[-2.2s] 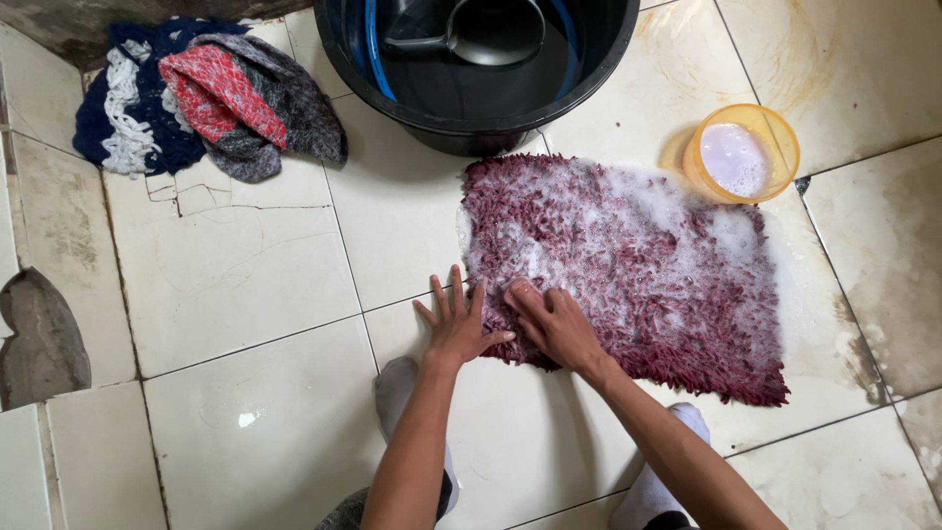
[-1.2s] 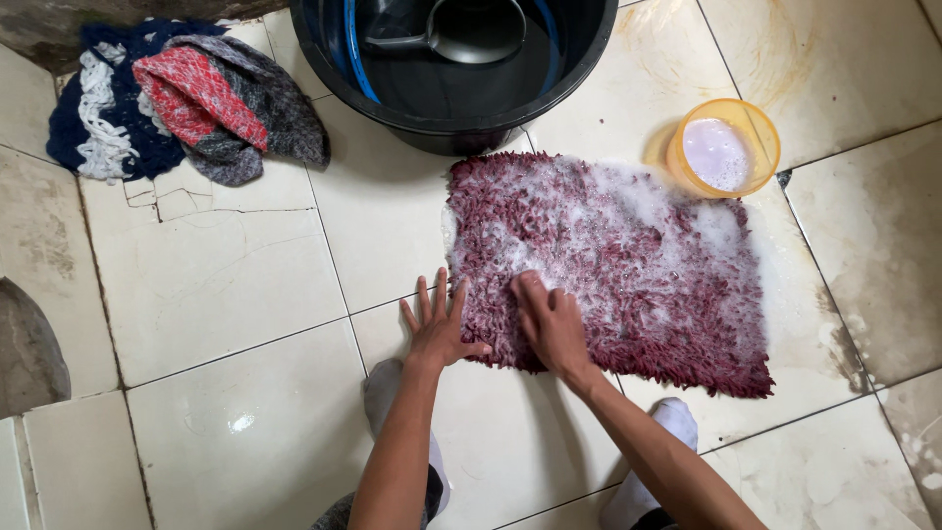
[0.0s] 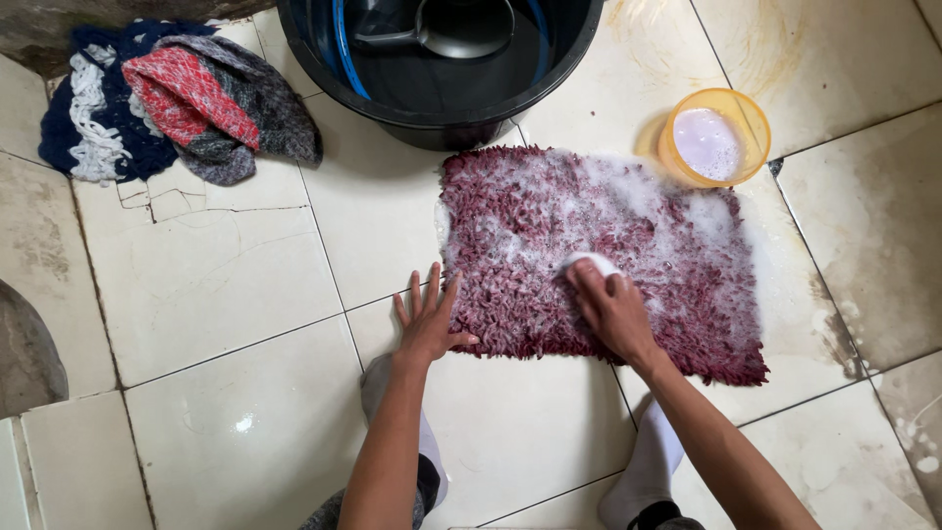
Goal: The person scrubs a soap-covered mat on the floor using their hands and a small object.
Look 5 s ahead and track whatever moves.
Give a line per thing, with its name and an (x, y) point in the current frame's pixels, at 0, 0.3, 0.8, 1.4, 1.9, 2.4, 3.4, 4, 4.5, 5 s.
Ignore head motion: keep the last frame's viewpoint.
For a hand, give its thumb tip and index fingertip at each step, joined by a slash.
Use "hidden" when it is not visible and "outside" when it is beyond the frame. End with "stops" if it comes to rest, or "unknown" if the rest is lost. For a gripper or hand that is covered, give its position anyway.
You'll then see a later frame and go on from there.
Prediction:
small pinkish scrub brush: (586, 274) (549, 287) (565, 277) (507, 298) (470, 319) (475, 316) (500, 287) (520, 277) (538, 263) (533, 265)
right hand: (577, 301)/(572, 274) (546, 309)/(541, 280) (561, 300)/(557, 268) (511, 319)/(499, 292) (474, 345)/(460, 315) (476, 341)/(465, 312) (499, 312)/(497, 284) (513, 301)/(520, 269) (526, 282)/(531, 251) (527, 287)/(526, 257)

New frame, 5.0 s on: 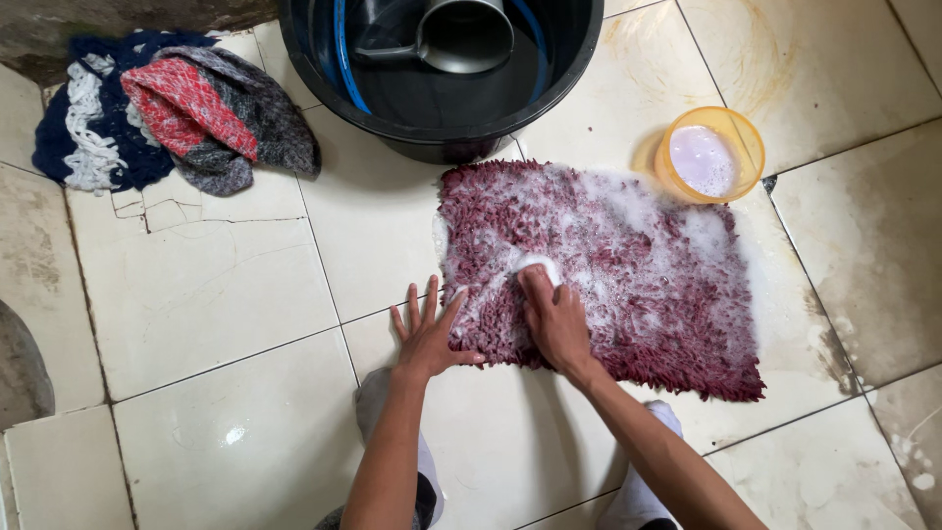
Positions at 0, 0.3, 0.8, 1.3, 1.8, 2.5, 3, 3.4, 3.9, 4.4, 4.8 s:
small pinkish scrub brush: (534, 281) (480, 330) (475, 328) (476, 326) (517, 293) (475, 331) (505, 302) (487, 314) (472, 326) (494, 308) (530, 283)
left hand: (481, 370)/(462, 292) (478, 369)/(462, 291) (478, 370)/(462, 291) (477, 369)/(463, 292) (482, 370)/(464, 292) (478, 368)/(465, 291) (482, 369)/(464, 291) (463, 364)/(464, 292) (462, 367)/(461, 291) (473, 351)/(462, 289) (471, 357)/(461, 292)
right hand: (528, 304)/(527, 274) (481, 359)/(473, 329) (476, 353)/(468, 325) (474, 353)/(468, 325) (509, 313)/(512, 285) (477, 358)/(469, 328) (504, 328)/(502, 298) (488, 344)/(484, 311) (477, 358)/(466, 326) (493, 336)/(493, 304) (529, 308)/(527, 280)

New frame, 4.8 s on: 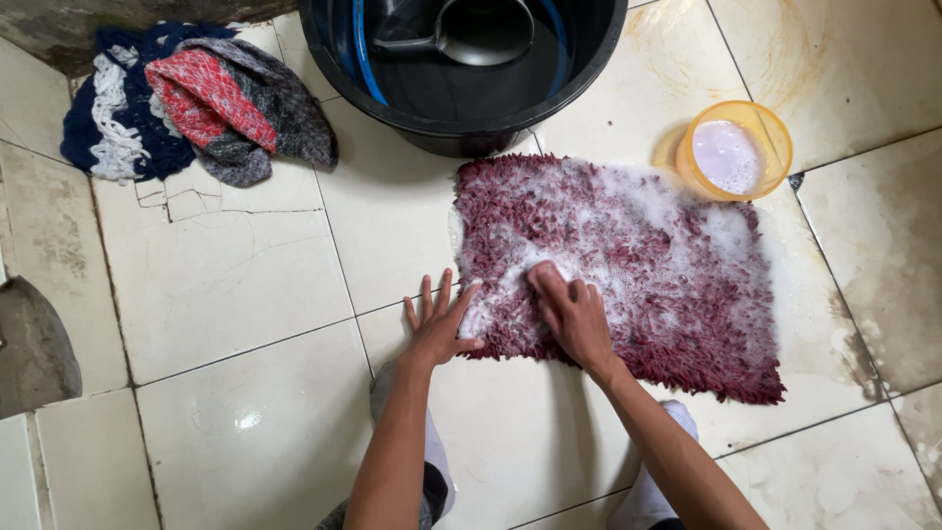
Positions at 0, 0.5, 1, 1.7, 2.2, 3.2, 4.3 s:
small pinkish scrub brush: (543, 278) (522, 306) (483, 327) (500, 313) (479, 331) (490, 338) (488, 323)
right hand: (542, 304)/(541, 275) (528, 333)/(517, 308) (489, 356)/(477, 326) (507, 339)/(496, 315) (485, 359)/(474, 328) (499, 366)/(483, 338) (494, 350)/(485, 319)

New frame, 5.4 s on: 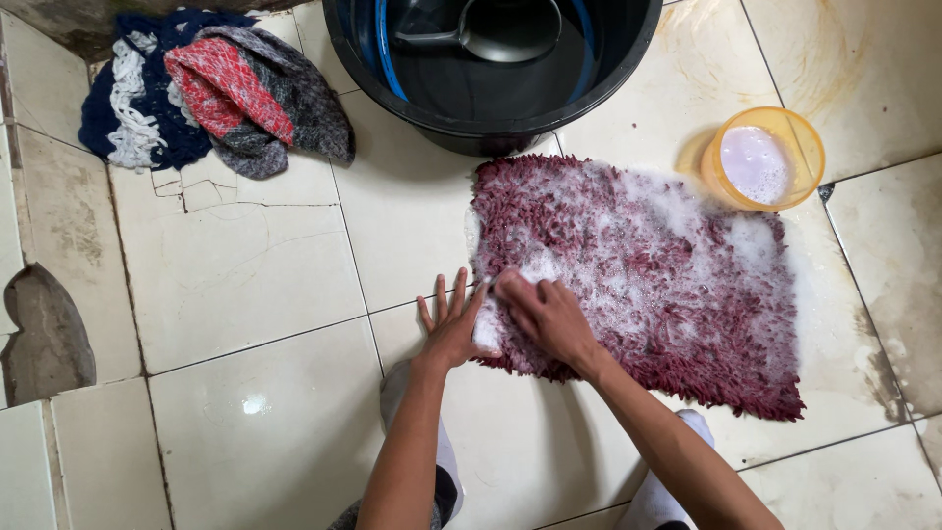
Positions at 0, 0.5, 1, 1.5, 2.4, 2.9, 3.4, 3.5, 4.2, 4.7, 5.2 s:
small pinkish scrub brush: (511, 287) (527, 249) (533, 239) (502, 231) (485, 218) (492, 195) (526, 184) (501, 202) (516, 214) (521, 236) (516, 239)
left hand: (497, 362)/(482, 285) (500, 360)/(483, 287) (506, 332)/(488, 287) (492, 311)/(490, 272) (494, 327)/(495, 265) (498, 329)/(494, 269) (497, 329)/(495, 266) stops
right hand: (515, 313)/(507, 287) (528, 271)/(523, 242) (524, 263)/(533, 231) (502, 254)/(501, 228) (484, 243)/(480, 211) (486, 222)/(489, 184) (516, 206)/(522, 173) (503, 229)/(499, 191) (522, 242)/(510, 210) (524, 268)/(517, 232) (516, 270)/(515, 237)

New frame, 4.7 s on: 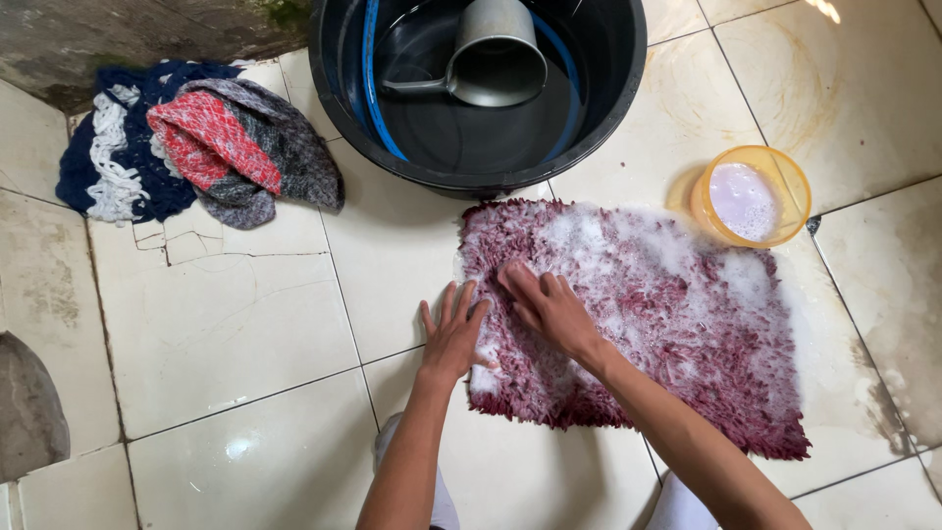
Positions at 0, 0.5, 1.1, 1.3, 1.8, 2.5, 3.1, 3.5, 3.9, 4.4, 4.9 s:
small pinkish scrub brush: (514, 277) (509, 279) (502, 287) (542, 254) (543, 267) (521, 253) (499, 269) (532, 226) (469, 244) (521, 250) (554, 273)
right hand: (519, 308)/(510, 273) (511, 310)/(508, 276) (502, 317)/(498, 282) (537, 283)/(538, 247) (544, 290)/(539, 258) (515, 277)/(518, 246) (496, 295)/(496, 259) (527, 250)/(528, 215) (467, 272)/(462, 229) (521, 274)/(516, 240) (545, 296)/(550, 262)

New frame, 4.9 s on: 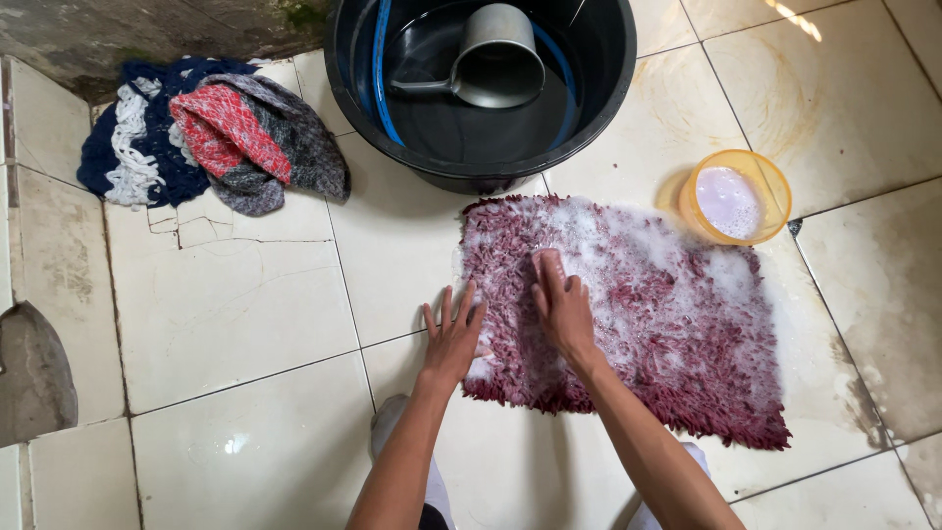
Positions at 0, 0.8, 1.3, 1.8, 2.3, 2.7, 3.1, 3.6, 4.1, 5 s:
small pinkish scrub brush: (548, 266) (499, 329) (531, 315) (581, 296) (552, 309) (492, 345) (588, 293) (538, 311) (498, 339) (525, 317)
left hand: (486, 354)/(481, 306) (473, 385)/(474, 315) stops
right hand: (538, 288)/(544, 256) (501, 360)/(496, 321) (524, 340)/(531, 305) (568, 315)/(575, 282) (550, 333)/(547, 305) (499, 370)/(493, 335) (572, 316)/(583, 285) (537, 334)/(531, 305) (503, 366)/(495, 334) (527, 342)/(520, 312)

